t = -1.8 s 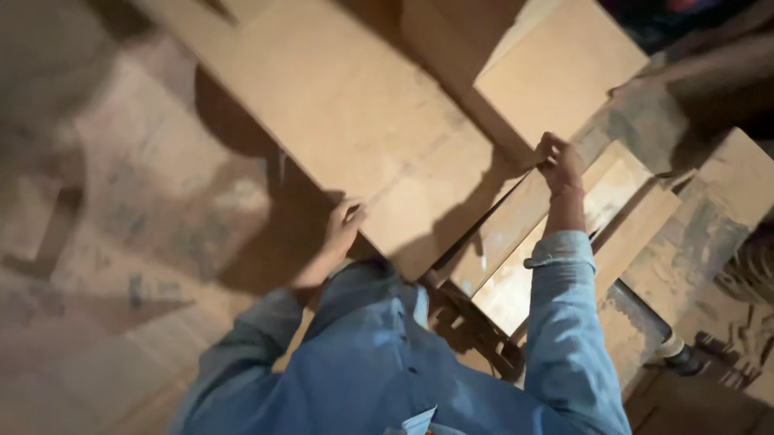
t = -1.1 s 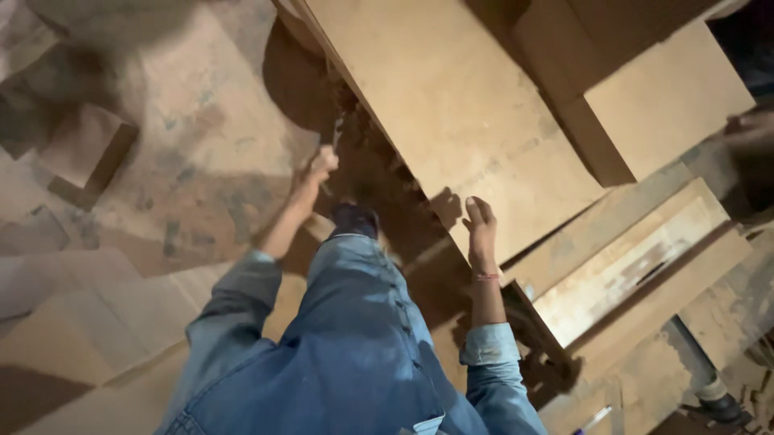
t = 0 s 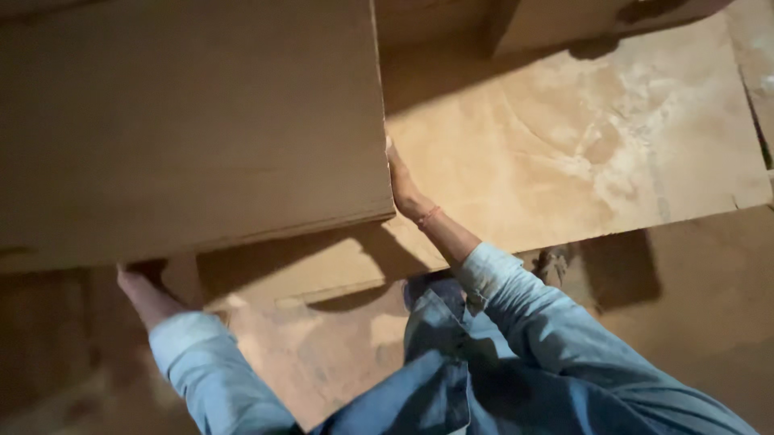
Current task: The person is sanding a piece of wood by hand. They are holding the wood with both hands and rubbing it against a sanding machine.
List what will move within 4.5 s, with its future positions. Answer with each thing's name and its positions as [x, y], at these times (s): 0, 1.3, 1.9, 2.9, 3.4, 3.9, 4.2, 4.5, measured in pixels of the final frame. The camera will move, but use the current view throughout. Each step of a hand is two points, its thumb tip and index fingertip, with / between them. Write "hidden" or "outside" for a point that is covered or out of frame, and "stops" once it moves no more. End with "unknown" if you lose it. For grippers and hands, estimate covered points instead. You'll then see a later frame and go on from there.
tall stack of MDF boxes: [200, 127] [305, 162] [391, 126] [371, 148] stops
left hand: [106, 233]/[114, 207] [251, 284]/[261, 266] [361, 255]/[369, 245] [535, 333]/[521, 329] [586, 320]/[569, 307] outside outside outside
right hand: [389, 141]/[368, 134] [521, 189]/[496, 168] [585, 173]/[565, 159] unknown

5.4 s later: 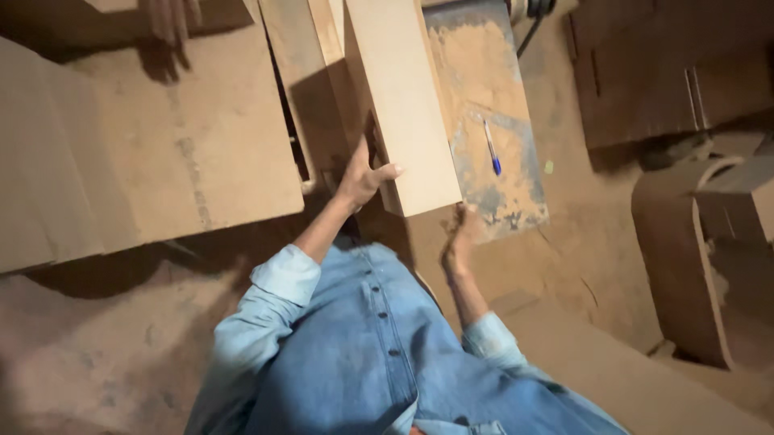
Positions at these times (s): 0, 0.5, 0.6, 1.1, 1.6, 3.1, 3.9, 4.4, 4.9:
closed MDF box: [399, 103] [378, 36] [374, 25] outside outside [412, 63] outside outside outside
left hand: [397, 168]/[373, 110] [383, 107]/[356, 51] [378, 93]/[352, 38] outside outside [392, 164]/[367, 108] [360, 54]/outside outside outside
right hand: [465, 199]/[456, 192] [373, 122]/[410, 43] [370, 107]/[405, 28] outside outside [435, 172]/[474, 132] outside unknown

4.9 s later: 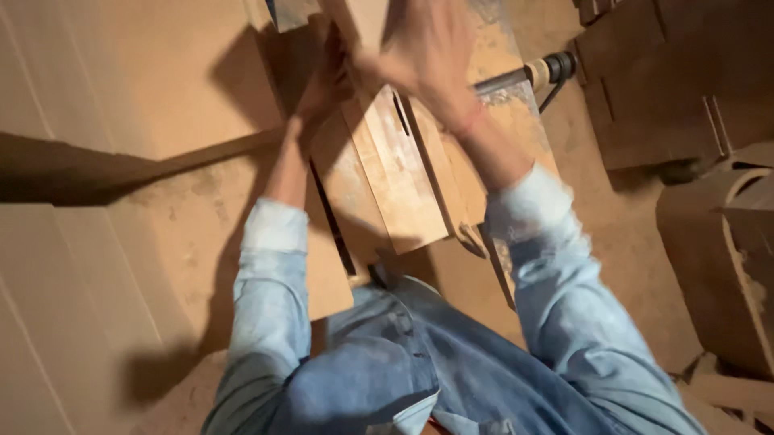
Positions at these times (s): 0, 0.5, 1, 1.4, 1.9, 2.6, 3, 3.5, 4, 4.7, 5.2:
closed MDF box: [369, 30] [440, 225] [454, 220] [431, 170] [403, 84] [375, 22] outside [352, 3] [408, 168] [456, 202] [456, 204]
left hand: [340, 62]/[338, 31] [431, 292]/[411, 242] [455, 289]/[427, 226] [435, 229]/[413, 173] [392, 110]/[372, 67] [360, 34]/[339, 1] outside [367, 48]/[349, 21] [452, 261]/[424, 249] [462, 272]/[423, 231] [467, 241]/[432, 208]

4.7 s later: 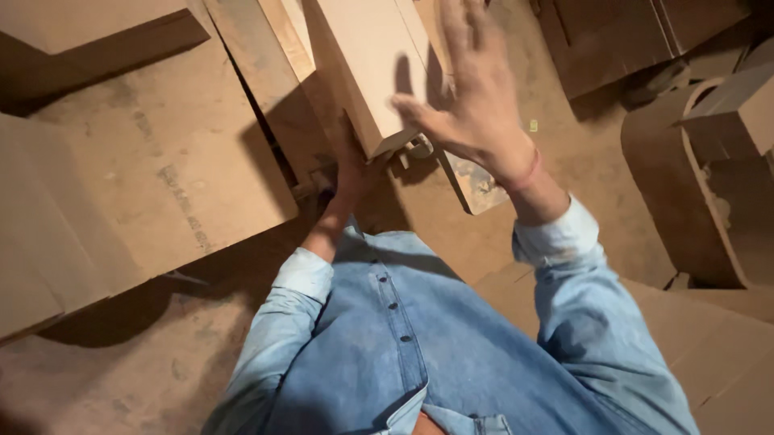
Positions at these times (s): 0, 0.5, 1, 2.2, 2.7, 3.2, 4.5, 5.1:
closed MDF box: [375, 66] [361, 43] [341, 18] outside outside outside [224, 170] [210, 164]
left hand: [394, 147]/[347, 107] [390, 107]/[348, 72] [379, 74]/[343, 44] [342, 15]/[325, 6] outside [335, 38]/[329, 18] [177, 245]/[167, 250] [269, 226]/[242, 208]
right hand: [403, 104]/[459, 7] [346, 57]/outside [322, 4]/outside unknown

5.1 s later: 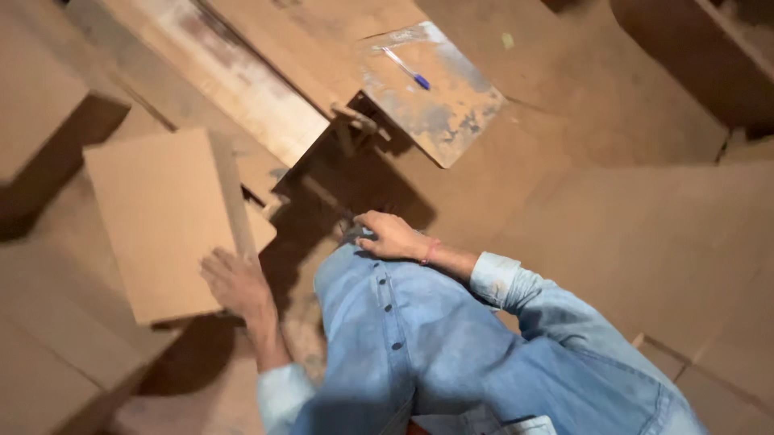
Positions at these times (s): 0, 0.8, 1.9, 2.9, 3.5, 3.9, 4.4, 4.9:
closed MDF box: [169, 224] [244, 213] hidden hidden hidden hidden hidden hidden
left hand: [248, 257]/[215, 251] [255, 255]/[256, 271] outside outside outside outside outside outside
right hand: [359, 245]/[356, 224] [520, 155]/[518, 135] outside outside outside outside outside outside

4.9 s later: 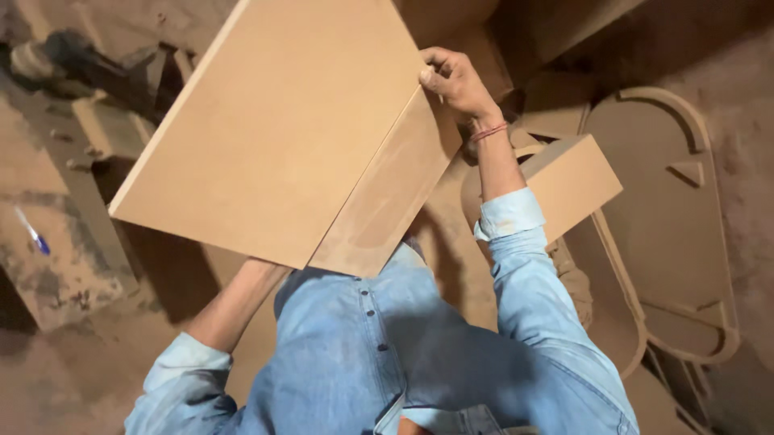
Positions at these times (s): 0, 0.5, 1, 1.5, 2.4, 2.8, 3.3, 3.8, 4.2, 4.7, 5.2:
shallow MDF tray: [387, 193] [348, 203] [349, 212] [335, 212] [333, 209] [335, 209] [343, 211] [478, 215] [490, 245] [507, 245] [479, 248]
shallow MDF tray: [278, 127] [286, 141] [304, 140] [280, 139] [286, 147] [295, 142] [313, 137] [359, 205] [374, 158] [479, 99] [444, 89]
left hand: [313, 200]/[332, 184] [271, 249]/[278, 231] [286, 252]/[267, 232] [266, 244]/[256, 236] [263, 247]/[255, 238] [266, 241]/[258, 235] [272, 240]/[266, 227] [344, 260]/[353, 252] [387, 212]/[411, 207] [469, 138]/[488, 133] [427, 144]/[442, 131]
right hand: [419, 74]/[410, 65] [402, 97]/[394, 83] [414, 109]/[406, 93] [406, 117]/[402, 96] [401, 112]/[401, 88] [405, 114]/[402, 96] [417, 121]/[413, 105] [517, 215]/[499, 197] [519, 274]/[523, 260] [518, 280]/[525, 274] [508, 261]/[510, 254]

